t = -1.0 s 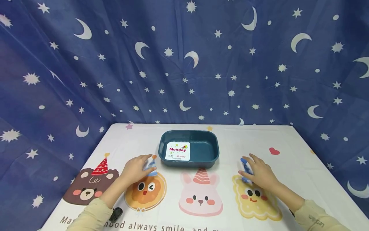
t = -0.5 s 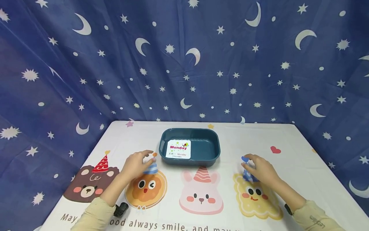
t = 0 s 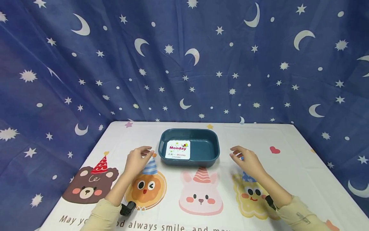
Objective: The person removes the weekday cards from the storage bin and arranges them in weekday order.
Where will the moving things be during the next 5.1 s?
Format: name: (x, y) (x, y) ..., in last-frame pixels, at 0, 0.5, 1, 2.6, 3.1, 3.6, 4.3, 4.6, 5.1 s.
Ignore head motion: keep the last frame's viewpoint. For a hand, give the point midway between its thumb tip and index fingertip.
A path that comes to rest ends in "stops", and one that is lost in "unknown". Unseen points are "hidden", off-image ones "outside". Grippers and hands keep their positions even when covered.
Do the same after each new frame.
Monday flash card: (178, 150) (178, 150) (178, 150) (178, 150) (175, 150) (175, 149) (177, 148) (180, 147) (186, 144)
left hand: (152, 149) (156, 144) (159, 143) stops
right hand: (230, 152) (209, 149) (196, 148) unknown

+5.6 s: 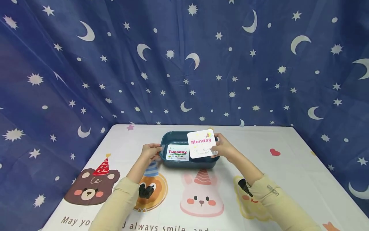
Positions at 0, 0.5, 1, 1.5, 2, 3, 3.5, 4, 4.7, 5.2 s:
Monday flash card: (202, 143) (223, 144) (234, 141) (233, 139) (229, 142) stops
right hand: (211, 142) (232, 143) (242, 141) (239, 140) (234, 142) (235, 145) unknown

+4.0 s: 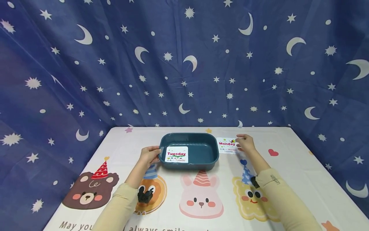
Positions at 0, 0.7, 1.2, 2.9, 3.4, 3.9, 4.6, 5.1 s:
Tuesday flash card: (176, 155) (176, 155) (176, 155) hidden hidden (176, 152) (178, 151) (179, 147)

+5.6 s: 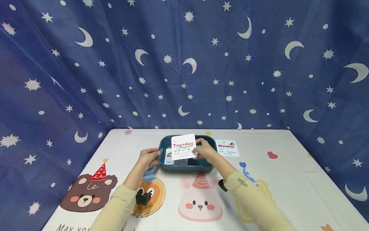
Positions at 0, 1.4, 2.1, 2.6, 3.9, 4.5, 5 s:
Tuesday flash card: (184, 146) (222, 152) (244, 149) (246, 144) (249, 149) stops
right hand: (193, 147) (232, 152) (252, 151) (256, 147) (254, 151) (256, 151) (260, 148)

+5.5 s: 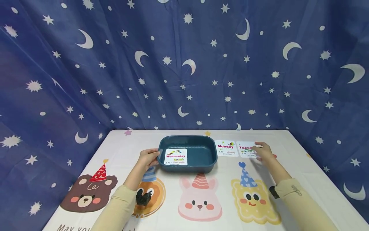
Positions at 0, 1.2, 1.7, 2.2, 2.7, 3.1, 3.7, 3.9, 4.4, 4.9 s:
right hand: (253, 146) (213, 148) (201, 149) (191, 151) (188, 152) (186, 152) (182, 154) (182, 153) stops

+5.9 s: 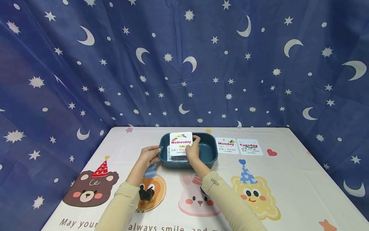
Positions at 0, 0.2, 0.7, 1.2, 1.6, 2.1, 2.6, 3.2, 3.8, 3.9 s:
Wednesday flash card: (181, 144) (181, 142) (186, 140) (191, 140) (198, 142) (209, 146) (230, 150) (244, 153) (259, 147) (261, 146)
right hand: (191, 142) (191, 140) (194, 137) (199, 138) (206, 138) (216, 142) (236, 147) (251, 152) (266, 147) (268, 146)

